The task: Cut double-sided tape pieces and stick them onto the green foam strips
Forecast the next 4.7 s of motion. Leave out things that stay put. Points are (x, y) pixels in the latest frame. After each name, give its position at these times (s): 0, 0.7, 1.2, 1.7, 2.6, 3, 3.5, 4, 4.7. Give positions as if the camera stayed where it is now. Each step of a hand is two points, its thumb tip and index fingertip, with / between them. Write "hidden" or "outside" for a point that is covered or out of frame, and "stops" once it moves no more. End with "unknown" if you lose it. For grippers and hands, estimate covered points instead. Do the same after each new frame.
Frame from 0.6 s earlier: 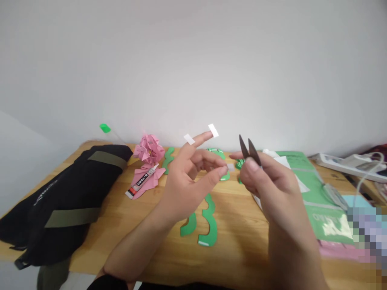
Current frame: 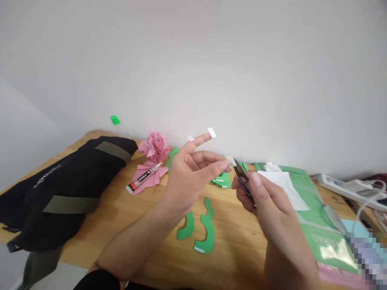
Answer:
black thread snips with blue handles: (243, 180) (240, 174) (240, 175) (249, 179) (243, 242) (239, 238) (245, 238) (228, 230) (221, 230)
small white tape piece: (231, 160) (230, 162) (232, 166) (243, 168) (239, 243) (226, 241) (233, 233) hidden hidden
small white tape piece: (212, 132) (213, 137) (212, 134) (206, 118) (243, 194) (214, 194) (209, 215) (202, 215) (200, 200)
small white tape piece: (191, 139) (193, 143) (192, 141) (183, 128) (216, 198) (199, 197) (205, 239) (191, 233) (197, 230)
left hand: (230, 161)/(214, 135) (233, 162)/(213, 137) (234, 164)/(215, 136) (226, 161)/(208, 120) (225, 231)/(248, 197) (218, 237)/(215, 193) (209, 250)/(219, 223) (201, 242)/(207, 218) (194, 226)/(210, 211)
right hand: (249, 174)/(235, 193) (243, 174)/(234, 191) (242, 174)/(240, 197) (252, 180)/(245, 199) (236, 248)/(243, 253) (226, 240)/(223, 237) (233, 234)/(231, 235) (213, 236)/(223, 218) (209, 239)/(225, 218)

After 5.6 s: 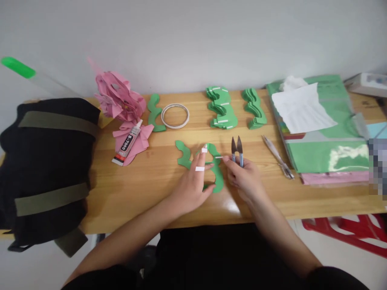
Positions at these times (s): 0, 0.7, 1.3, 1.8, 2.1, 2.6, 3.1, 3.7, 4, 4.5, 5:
black thread snips with blue handles: (238, 154) (234, 154) (230, 156) (236, 162) (221, 172) (244, 155) (255, 157) (237, 173) (236, 173) (231, 175) (248, 168)
wavy green foam strip: (216, 167) (216, 166) (216, 166) (215, 166) (214, 164) (212, 167) (215, 169) (208, 168) stops
small white tape piece: (204, 150) (206, 152) (206, 152) (207, 153) (204, 152) (194, 144) (205, 158) (229, 199) (229, 200) (215, 190) (200, 180)
small white tape piece: (200, 168) (202, 171) (202, 171) (202, 172) (200, 171) (186, 163) (195, 179) (220, 217) (220, 217) (219, 217) (219, 213)
left hand: (212, 183)/(209, 148) (214, 184)/(207, 149) (215, 183)/(206, 148) (214, 183)/(207, 150) (213, 184)/(206, 147) (216, 185)/(197, 143) (213, 193)/(209, 159) (225, 224)/(228, 198) (225, 222)/(227, 199) (224, 220)/(226, 198) (220, 217)/(228, 198)
right hand: (221, 155)/(225, 161) (220, 155)/(221, 162) (223, 160)/(219, 164) (233, 164)/(224, 161) (225, 173)/(216, 159) (231, 158)/(225, 161) (234, 161)/(236, 167) (224, 178)/(226, 185) (224, 179)/(226, 185) (222, 179)/(225, 186) (233, 174)/(242, 182)

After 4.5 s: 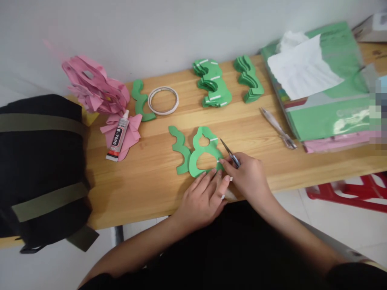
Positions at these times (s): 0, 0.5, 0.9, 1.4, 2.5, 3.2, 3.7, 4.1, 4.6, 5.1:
black thread snips with blue handles: (231, 155) (248, 145) (258, 161) (271, 155) (287, 143) (287, 152) (260, 160) (257, 154) (254, 149) (253, 146)
wavy green foam strip: (206, 151) (207, 152) (208, 150) (227, 154) (237, 162) stops
small white tape piece: (213, 139) (213, 139) (213, 139) (222, 139) hidden hidden hidden hidden hidden hidden
small white tape piece: (215, 171) (197, 162) (180, 154) (236, 150) (247, 146) (249, 149) (249, 134) (253, 137) (250, 135) (254, 136)
small white tape piece: (223, 197) (222, 193) (177, 175) (214, 159) (234, 160) (220, 134) (213, 122) (220, 124) (218, 123) (221, 121)
left hand: (227, 199)/(227, 178) (224, 197)/(230, 177) (208, 179)/(182, 154) (238, 184)/(235, 152) (233, 163)/(244, 146) (247, 152)/(244, 156) (246, 136)/(243, 139) (254, 138)/(249, 141) (251, 138)/(248, 140) (258, 137)/(251, 141)
right hand: (222, 160)/(226, 167) (233, 153)/(243, 160) (250, 164)/(252, 174) (256, 160)/(246, 164) (254, 151)/(250, 158) (255, 157)/(250, 161) (276, 152)/(245, 170) (272, 152)/(245, 170) (268, 149)/(247, 171) (267, 146)/(254, 172)

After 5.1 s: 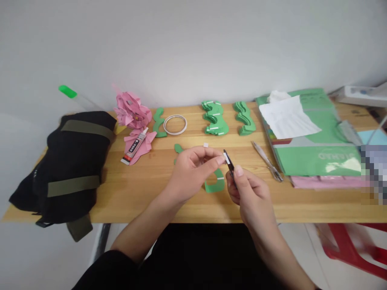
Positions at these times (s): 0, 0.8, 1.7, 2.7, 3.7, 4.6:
black thread snips with blue handles: (230, 167) (232, 187) (242, 169) (228, 146) (225, 149) (243, 160)
wavy green foam strip: (216, 176) (216, 176) (216, 176) (217, 164) (217, 167) (219, 167)
small white tape piece: (226, 159) (216, 178) (220, 172) (215, 148) stops
small white tape piece: (206, 145) (200, 142) (185, 147) (204, 168) (208, 165) (205, 163)
left hand: (228, 160)/(224, 161) (218, 176)/(223, 149) (204, 168)/(201, 146) (215, 188)/(212, 150) (215, 187)/(213, 147) (216, 189)/(223, 168)
right hand: (237, 167)/(231, 190) (227, 187)/(235, 200) (225, 171)/(227, 176) (217, 148)/(218, 153) (221, 152)/(217, 155) (227, 162)/(226, 170)

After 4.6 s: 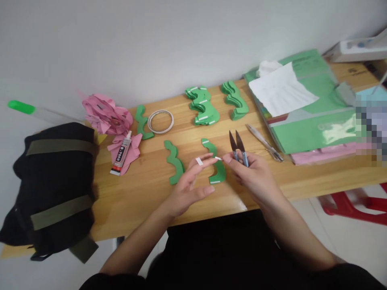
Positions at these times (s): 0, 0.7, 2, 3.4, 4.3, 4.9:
black thread snips with blue handles: (239, 150) (225, 152) (235, 146) hidden (217, 145) (233, 163)
wavy green foam strip: (215, 161) (214, 161) (214, 160) (202, 106) stops
small white tape piece: (199, 161) (213, 177) (210, 164) (172, 124) (206, 163) (217, 168)
left hand: (214, 188)/(219, 162) (216, 190)/(216, 174) (220, 178)/(213, 163) (188, 138)/(184, 129) (209, 173)/(213, 168) (211, 168)/(214, 174)
right hand: (222, 156)/(223, 163) (218, 159)/(221, 165) (227, 156)/(236, 160) unknown

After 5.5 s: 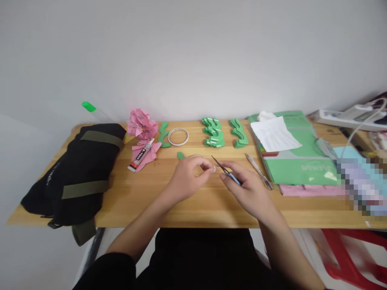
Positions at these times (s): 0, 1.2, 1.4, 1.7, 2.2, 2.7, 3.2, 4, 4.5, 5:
black thread snips with blue handles: (228, 172) (228, 179) (228, 180) (227, 178) (227, 179) (219, 183) (221, 185) (225, 165) (237, 166) (237, 172)
wavy green foam strip: (180, 156) (180, 156) (180, 156) (180, 156) (180, 156) (180, 156) (180, 156) (180, 156) (183, 169) (208, 171)
small white tape piece: (214, 169) (217, 160) (217, 160) (217, 161) (218, 163) (209, 172) (212, 177) (209, 171) (222, 168) (222, 177)
left hand: (212, 169)/(213, 174) (219, 161)/(216, 163) (218, 162)/(216, 163) (219, 163)/(216, 163) (218, 164)/(214, 167) (207, 166)/(207, 153) (210, 173)/(212, 159) (204, 169)/(200, 159) (183, 184)/(184, 169) (214, 194)/(214, 176)
right hand: (221, 174)/(214, 166) (228, 173)/(224, 188) (228, 173)/(224, 189) (228, 171)/(224, 188) (227, 172)/(224, 190) (216, 188)/(220, 193) (217, 191)/(223, 192) (215, 167)/(212, 174) (225, 167)/(225, 172) (224, 176)/(227, 183)

